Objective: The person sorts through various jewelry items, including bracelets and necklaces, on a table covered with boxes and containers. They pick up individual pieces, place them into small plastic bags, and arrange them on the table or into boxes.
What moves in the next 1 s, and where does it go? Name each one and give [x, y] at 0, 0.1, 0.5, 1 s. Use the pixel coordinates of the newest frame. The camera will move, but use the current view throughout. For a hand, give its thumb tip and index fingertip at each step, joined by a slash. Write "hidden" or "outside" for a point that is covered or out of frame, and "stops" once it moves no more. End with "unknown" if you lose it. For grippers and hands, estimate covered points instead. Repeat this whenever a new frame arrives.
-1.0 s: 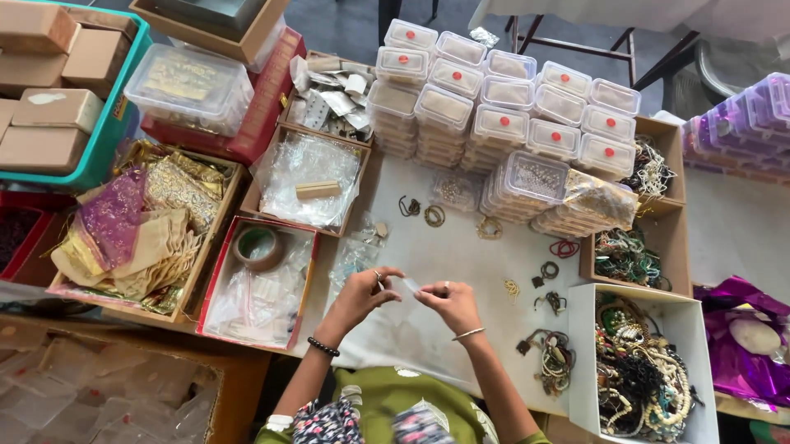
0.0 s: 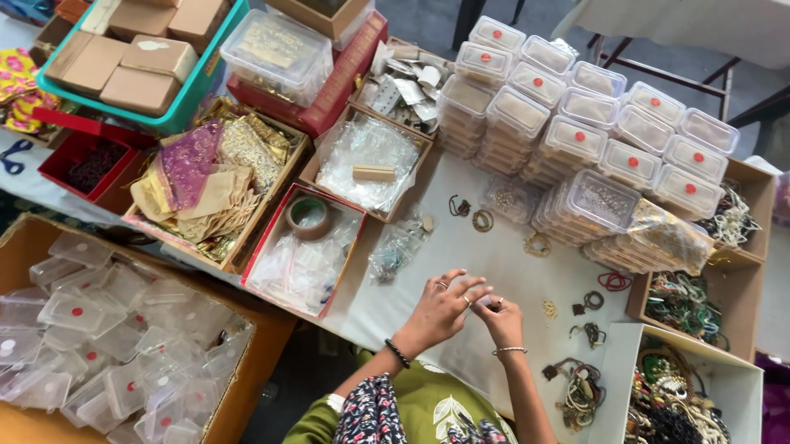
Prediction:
small clear plastic bag: [465, 296] [467, 297] [473, 302] [478, 308]
left hand: [463, 312]/[485, 287] [460, 321]/[486, 293] [477, 322]/[479, 286] [491, 326]/[482, 293]
right hand: [477, 302]/[478, 303] [475, 304]/[477, 309] [492, 297]/[494, 289] [514, 292]/[515, 269]

